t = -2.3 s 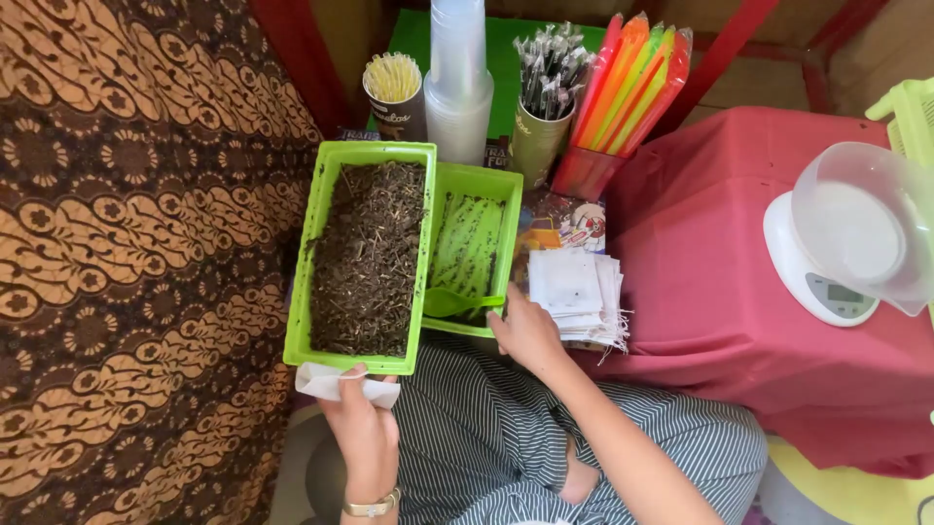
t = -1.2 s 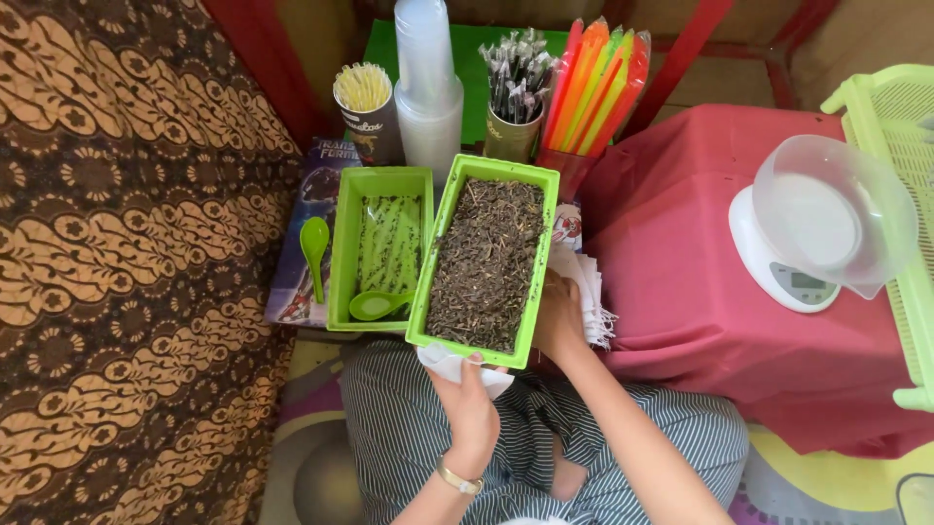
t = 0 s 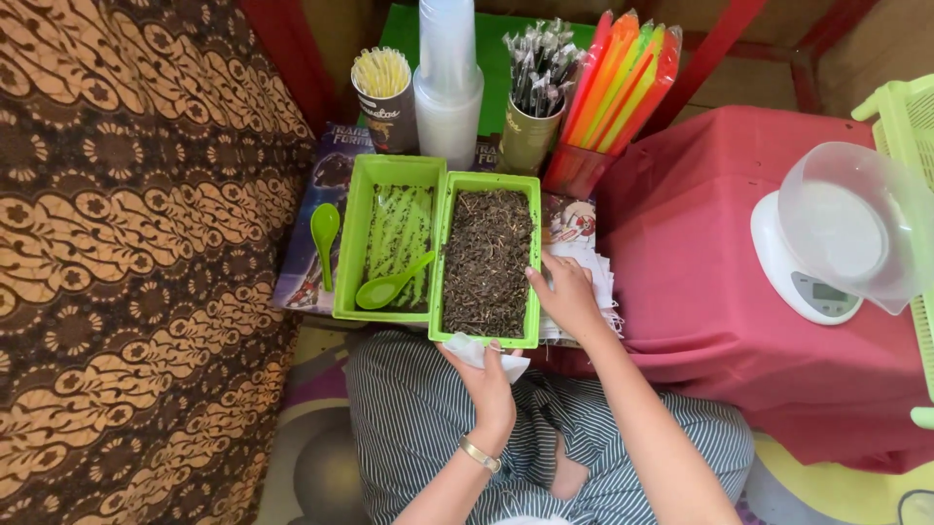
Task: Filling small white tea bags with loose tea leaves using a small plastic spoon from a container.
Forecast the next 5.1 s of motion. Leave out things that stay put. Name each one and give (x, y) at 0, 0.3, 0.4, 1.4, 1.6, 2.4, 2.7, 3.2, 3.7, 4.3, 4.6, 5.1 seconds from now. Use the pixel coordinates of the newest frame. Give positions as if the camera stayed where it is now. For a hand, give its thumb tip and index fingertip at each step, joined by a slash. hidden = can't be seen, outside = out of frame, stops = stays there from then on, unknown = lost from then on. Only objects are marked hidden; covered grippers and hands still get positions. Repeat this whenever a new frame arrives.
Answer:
green plastic spoon: (391, 283) (391, 283) (391, 283) (386, 284) (447, 249) (527, 253) (570, 223) (549, 251) (556, 242) (530, 239) (519, 243) (523, 262)
small white tea bag: (485, 357) (477, 360) (477, 358) (472, 357) (422, 358) (391, 341) (522, 302) (532, 278) (531, 268) (519, 311) (505, 312) (408, 283)
left hand: (497, 346)/(442, 331) (489, 347)/(436, 330) (490, 346)/(435, 328) (473, 339)/(428, 323) (424, 334)/(394, 334) (413, 316)/(372, 318) (527, 312)/(520, 275) (549, 306)/(507, 268) (546, 322)/(516, 268) (515, 311)/(532, 280) (513, 305)/(520, 273) (421, 266)/(409, 255)
right hand: (531, 274)/(538, 252) (523, 276)/(531, 256) (522, 275)/(530, 255) (407, 263)/(413, 262) (492, 243)/(484, 246) (537, 289)/(552, 297) (550, 288)/(576, 292) (553, 287)/(565, 293) (556, 281)/(563, 278) (528, 303)/(538, 293) (524, 309)/(541, 304) (567, 282)/(566, 298)

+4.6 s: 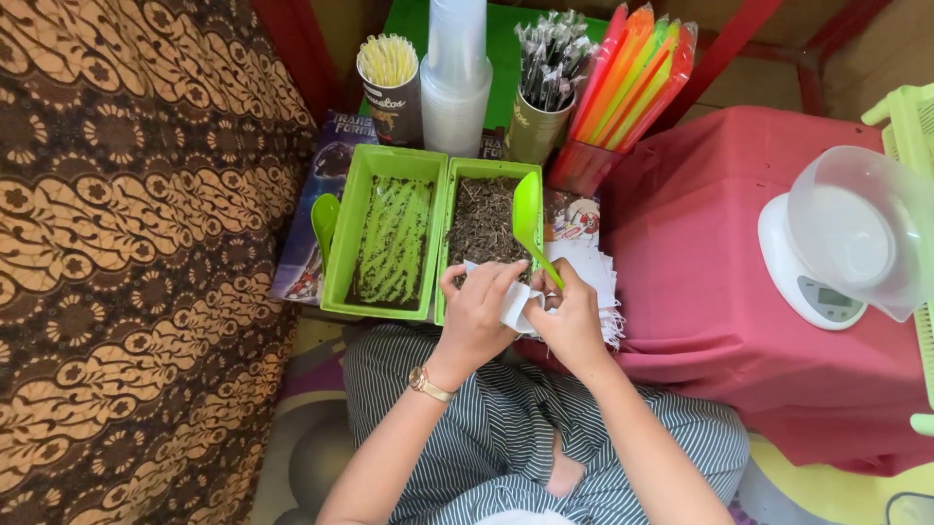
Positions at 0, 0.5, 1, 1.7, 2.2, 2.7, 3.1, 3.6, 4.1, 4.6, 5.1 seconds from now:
green plastic spoon: (531, 233) (533, 253) (526, 280) (533, 266) (525, 260) (539, 268) (552, 265) (563, 254) (531, 259) (562, 240) (530, 270)
small white tea bag: (514, 303) (416, 271) (417, 270) (427, 274) (424, 270) (424, 273) (432, 273) (495, 265) (501, 268) (479, 269) (471, 289)
left hand: (522, 297)/(531, 264) (430, 254)/(419, 243) (435, 254)/(422, 247) (442, 256)/(432, 249) (441, 255)/(434, 248) (443, 255)/(434, 247) (448, 258)/(437, 249) (493, 285)/(491, 239) (508, 285)/(496, 247) (505, 268)/(490, 251) (497, 284)/(490, 268)
right hand: (533, 301)/(550, 296) (577, 275)/(575, 292) (565, 282)/(558, 272) (551, 272)/(543, 267) (537, 281)/(528, 273) (571, 269)/(559, 266) (597, 262)/(584, 260) (620, 245)/(605, 246) (557, 273)/(546, 272) (618, 258)/(602, 253) (567, 279)/(563, 268)

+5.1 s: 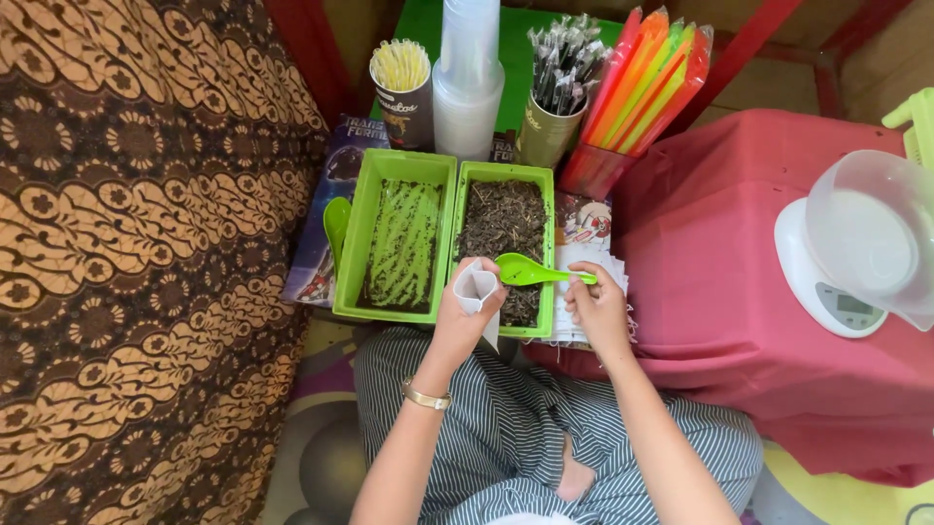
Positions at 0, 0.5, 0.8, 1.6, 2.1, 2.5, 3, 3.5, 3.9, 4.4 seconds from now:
small white tea bag: (479, 293) (491, 307) (519, 326) (524, 285) (527, 272) (528, 258) (519, 245) (532, 255) (545, 251) (534, 254)
left hand: (504, 288)/(498, 272) (506, 303)/(514, 282) (545, 337)/(565, 301) (535, 325)/(527, 309) (537, 310)/(535, 295) (538, 284)/(533, 265) (531, 285)/(527, 272) (536, 291)/(529, 267) (522, 278)/(517, 258) (501, 262)/(508, 257)
right hand: (575, 282)/(570, 270) (603, 277)/(612, 256) (532, 324)/(521, 316) (553, 313)/(549, 302) (543, 297)/(545, 285) (549, 277)/(548, 261) (550, 276)/(547, 261) (542, 284)/(544, 271) (551, 279)/(555, 266) (554, 273)/(558, 268)

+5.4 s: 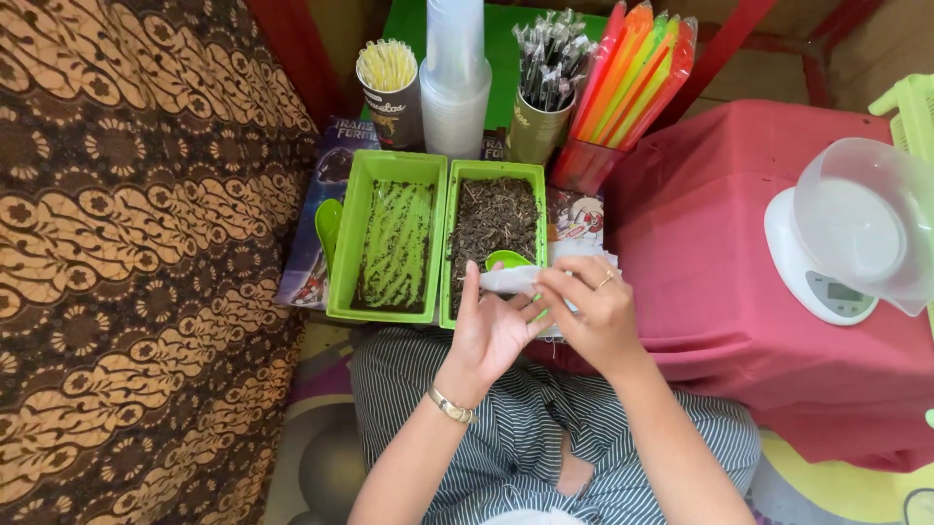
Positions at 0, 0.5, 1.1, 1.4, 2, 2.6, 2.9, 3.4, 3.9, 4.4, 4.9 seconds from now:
green plastic spoon: (520, 267) (520, 267) (520, 267) (528, 273) (525, 241) (522, 262) (525, 261) (547, 251) (531, 261) (542, 250) (551, 250)
small white tea bag: (514, 280) (484, 291) (438, 292) (437, 294) (442, 298) (442, 297) (442, 297) (450, 285) (474, 266) (508, 237) (493, 251)
left hand: (470, 262)/(505, 262) (463, 264)/(464, 257) (395, 264)/(420, 267) (394, 263)/(419, 272) (397, 265)/(421, 271) (399, 264)/(423, 270) (397, 265)/(422, 273) (401, 257)/(427, 270) (444, 248)/(467, 253) (488, 265)/(488, 242) (481, 268)/(476, 248)
right hand: (538, 279)/(535, 275) (519, 304)/(507, 295) (551, 289)/(555, 262) (561, 284)/(557, 273) (541, 266)/(532, 251) (554, 268)/(544, 259) (565, 263)/(555, 255) (608, 251)/(596, 242) (581, 266)/(571, 257) (583, 269)/(570, 259) (619, 264)/(605, 253)

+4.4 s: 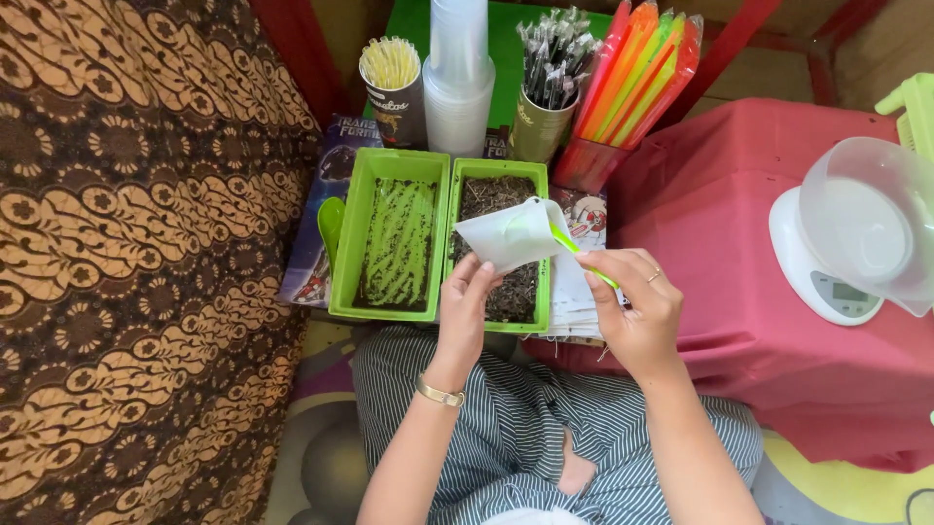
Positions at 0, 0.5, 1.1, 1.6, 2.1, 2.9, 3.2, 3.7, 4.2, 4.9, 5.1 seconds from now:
green plastic spoon: (563, 241) (577, 238) (533, 265) (505, 259) stops
small white tea bag: (511, 236) (496, 250) (467, 249) (497, 264) (536, 264) (516, 281) (533, 269) (537, 266) (537, 268) (537, 269) (540, 279)
left hand: (491, 264)/(492, 241) (484, 267)/(479, 246) (459, 268)/(457, 260) (500, 279)/(488, 270) (514, 283)/(508, 274) (546, 314)/(531, 290) (541, 308)/(527, 290) (528, 295)/(522, 290) (522, 294)/(518, 292) (511, 288)/(516, 286) (520, 292)/(512, 283)
right hand: (588, 267)/(575, 257) (624, 263)/(610, 252) (565, 273)/(559, 264) (568, 271)/(563, 260) (553, 289)/(553, 289) (554, 288)/(552, 277) (552, 292)/(549, 281) (542, 288)/(536, 285) (543, 289)/(540, 280) (553, 284)/(548, 276) (542, 292)/(540, 281)

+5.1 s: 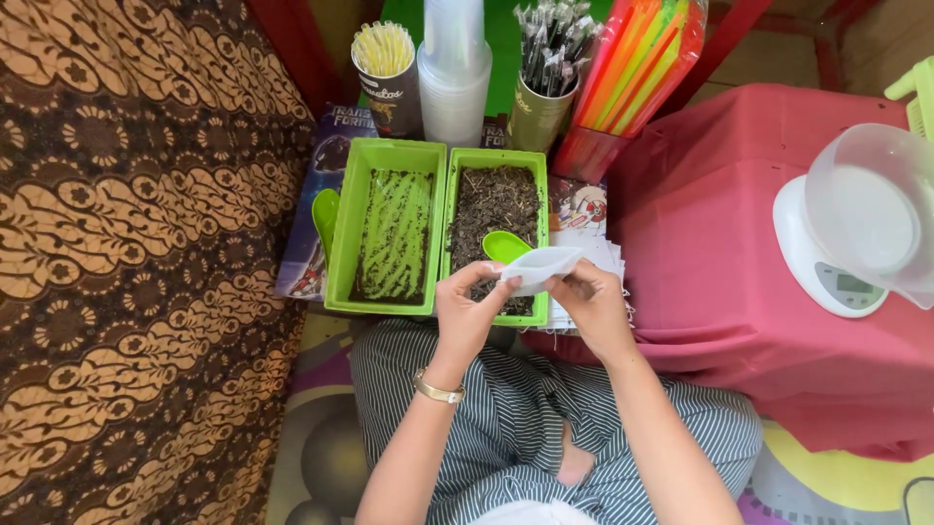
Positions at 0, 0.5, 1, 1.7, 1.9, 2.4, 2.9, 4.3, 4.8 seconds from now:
small white tea bag: (539, 268) (534, 265) (530, 262) (523, 257) (519, 255) (516, 255) (520, 263) (494, 270) (499, 271)
left hand: (519, 282)/(510, 273) (528, 290)/(517, 274) (525, 291)/(516, 266) (515, 288)/(505, 268) (502, 276)/(500, 261) (519, 300)/(482, 235) (503, 286)/(482, 243) (493, 277)/(485, 295) (498, 294)/(483, 315)
right hand: (541, 282)/(539, 270) (543, 275)/(541, 265) (531, 283)/(531, 273) (524, 277)/(527, 265) (522, 286)/(527, 267) (520, 281)/(525, 262) (537, 264)/(536, 253) (524, 259)/(519, 251) (527, 270)/(512, 262)

